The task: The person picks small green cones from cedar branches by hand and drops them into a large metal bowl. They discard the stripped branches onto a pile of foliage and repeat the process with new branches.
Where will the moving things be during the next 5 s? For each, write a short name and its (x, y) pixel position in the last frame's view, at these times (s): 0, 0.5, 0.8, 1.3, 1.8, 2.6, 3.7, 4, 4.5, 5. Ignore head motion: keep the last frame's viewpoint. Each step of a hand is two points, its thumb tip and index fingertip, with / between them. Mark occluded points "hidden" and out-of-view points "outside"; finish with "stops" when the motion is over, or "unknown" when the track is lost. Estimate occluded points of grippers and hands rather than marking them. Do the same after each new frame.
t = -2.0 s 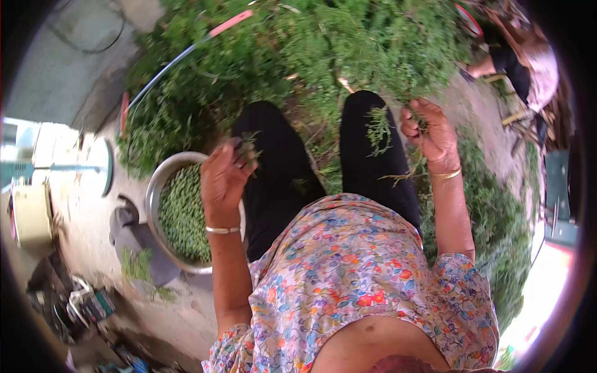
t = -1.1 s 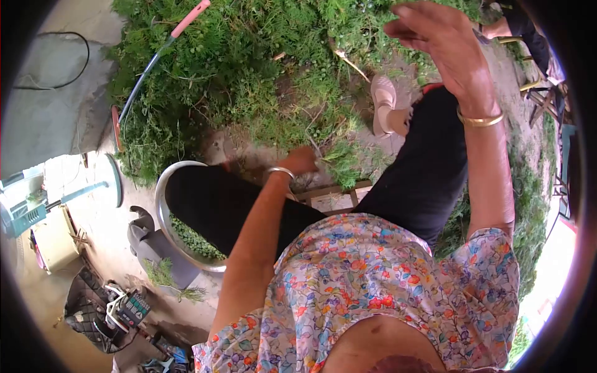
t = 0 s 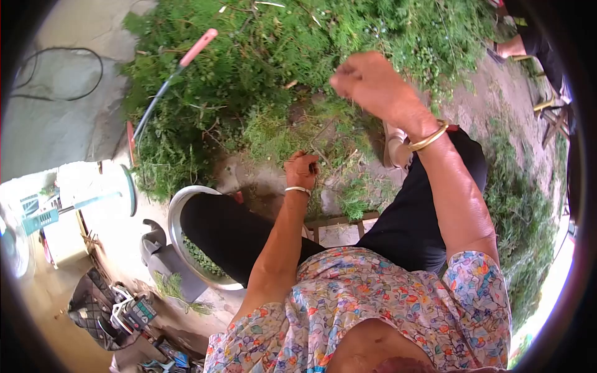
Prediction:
long forked cedar branch: (303, 145) (303, 167) (313, 166) (296, 136) (363, 151) (406, 178) (446, 214) (448, 213) (442, 213) (443, 217)
handful of green cones: hidden hidden hidden hidden hidden (241, 253) hidden hidden (318, 227) hidden
left hand: (315, 155)/(309, 150) (319, 188)/(323, 179) (314, 195)/(322, 183) (276, 267)/(262, 250) (318, 287)/(299, 275) (230, 249)/(244, 235) (333, 218)/(334, 216) (359, 213)/(357, 211) (316, 211)/(322, 207) (360, 239)/(364, 232)
right hand: (334, 81)/(347, 88) (305, 183)/(327, 174) (330, 176)/(323, 151) (314, 222)/(320, 216) (406, 261)/(384, 256) (441, 268)/(427, 250) (469, 247)/(462, 236) (466, 244)/(460, 232) (460, 244)/(454, 235) (465, 243)/(458, 233)

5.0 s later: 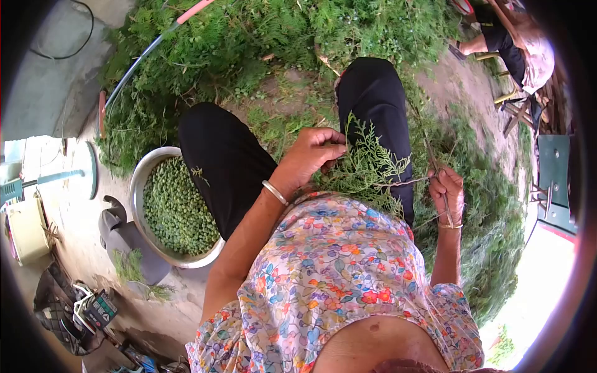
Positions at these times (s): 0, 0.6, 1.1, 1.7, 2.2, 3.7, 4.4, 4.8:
long forked cedar branch: (415, 159) (380, 170) (374, 167) (375, 164) (379, 160) (373, 159) (373, 162) (378, 160)
handful of green cones: hidden hidden (328, 148) (313, 169) (308, 164) (292, 157) (304, 163) (310, 167)
left hand: (346, 151)/(347, 149) (353, 149)/(353, 148) (342, 157)/(341, 155) (322, 146)/(324, 153) (321, 144)/(323, 147) (288, 134)/(303, 141) (357, 168)/(354, 170) (314, 148)/(323, 152)
right hand: (442, 170)/(434, 163) (392, 181)/(394, 159) (380, 163)/(390, 170) (384, 160)/(387, 167) (395, 150)/(404, 160) (381, 157)/(386, 166) (375, 164)/(377, 170) (385, 160)/(390, 166)

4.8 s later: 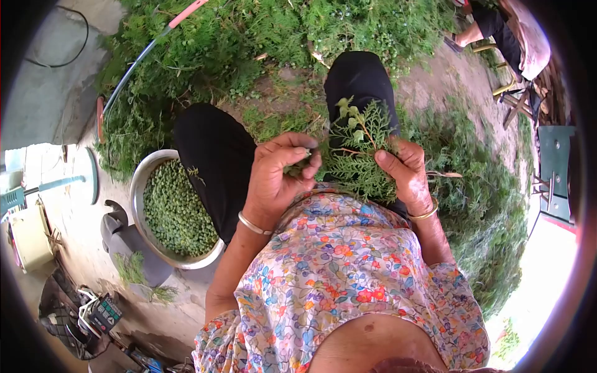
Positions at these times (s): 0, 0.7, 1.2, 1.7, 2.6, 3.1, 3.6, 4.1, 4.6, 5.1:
long forked cedar branch: (369, 155) (361, 152) (355, 160) (352, 163) (354, 163) (354, 166) (353, 163) (355, 163) (352, 169) (347, 162)
handful of green cones: (298, 164) (314, 140) (314, 168) (310, 169) (296, 154) (324, 148) (305, 166) (267, 192) (317, 159) (196, 191)
left hand: (302, 145)/(311, 149) (306, 113)/(326, 116) (328, 149)/(336, 144) (329, 148)/(333, 145) (300, 135)/(307, 128) (345, 156)/(341, 150) (320, 161)/(325, 159) (286, 173)/(286, 180) (333, 162)/(327, 158) (182, 185)/(191, 168)
right hand: (377, 155)/(382, 161) (364, 151)/(372, 154) (357, 156)/(370, 157) (352, 157)/(365, 158) (360, 156)/(370, 154) (352, 156)/(365, 157) (357, 152)/(366, 153) (360, 152)/(367, 153) (349, 154)/(355, 154) (349, 150)/(359, 149)

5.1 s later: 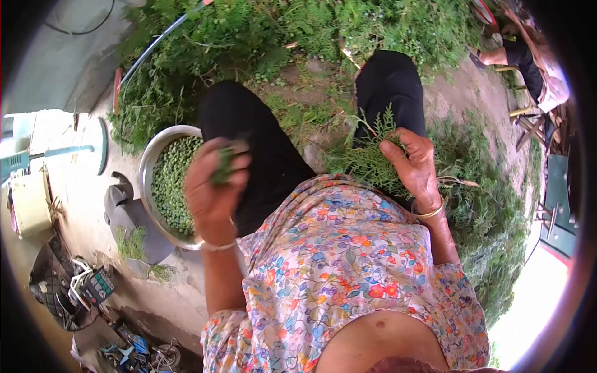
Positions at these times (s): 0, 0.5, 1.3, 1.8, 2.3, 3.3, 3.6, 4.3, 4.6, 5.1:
long forked cedar branch: (378, 157) (383, 155) (419, 183) (438, 179) (508, 120) (380, 117) (379, 112) (380, 114) (370, 111) (372, 114)
left hand: (208, 157)/(220, 142) (221, 168)/(196, 139) (370, 178)/(368, 172) (366, 183)/(364, 174) (366, 143)/(362, 139) (389, 164)/(388, 154) (416, 161)/(426, 117) (405, 168)/(423, 149) (402, 168)/(423, 147) (398, 170)/(422, 149)
right hand: (381, 145)/(390, 146) (376, 147)/(384, 148) (435, 198)/(446, 195) (461, 189)/(470, 188) (523, 168)/(533, 158) (442, 191)/(452, 167) (452, 177)/(453, 168) (443, 95)/(453, 93) (432, 96)/(433, 87) (434, 98)/(427, 89)

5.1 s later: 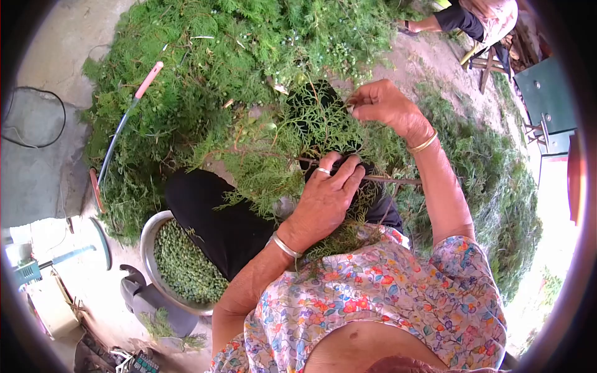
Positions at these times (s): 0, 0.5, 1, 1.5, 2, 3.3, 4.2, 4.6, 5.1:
long forked cedar branch: (300, 159) (306, 158) (304, 159) (307, 159) (293, 158) (294, 139) (276, 181) (279, 159) (247, 15)
left hand: (346, 196)/(359, 169) (346, 196)/(360, 170) (345, 196)/(360, 170) (349, 194)/(360, 170) (350, 192)/(362, 168) (351, 189)/(359, 169) (354, 190)/(356, 172) (354, 198)/(357, 183) (310, 180)/(301, 149)
right hand: (355, 112)/(347, 105) (358, 102)/(355, 102) (361, 103)/(347, 97) (385, 62)/(382, 54) (294, 86)/(301, 68) (341, 58)/(341, 50) (132, 238)/(115, 197) (310, 152)/(303, 140) (306, 12)/outside

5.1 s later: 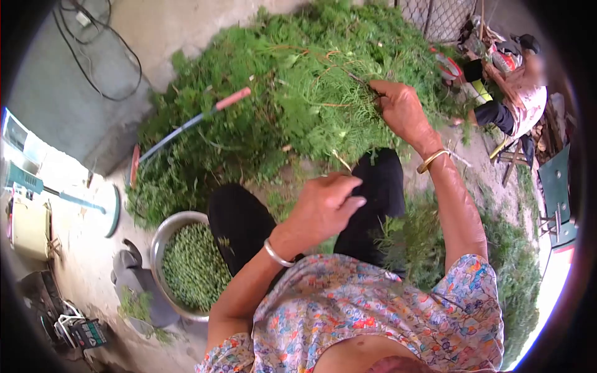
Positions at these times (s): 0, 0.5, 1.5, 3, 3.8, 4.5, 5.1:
long forked cedar branch: (345, 89) (300, 75) (298, 87) (316, 98) (314, 108) (329, 107) (300, 103)
handful of green cones: hidden hidden hidden (277, 122) (297, 135) (280, 127) hidden
left hand: (358, 204)/(359, 182) (273, 85)/(252, 64) (295, 110)/(290, 103) (277, 109)/(282, 113) (304, 136)/(304, 131) (276, 113)/(284, 120) (284, 108)/(282, 102)
right hand: (380, 100)/(373, 88) (326, 77)/(311, 71) (301, 90)/(298, 96) (324, 86)/(322, 98) (320, 95)/(322, 108) (341, 85)/(334, 88) (298, 106)/(297, 111)

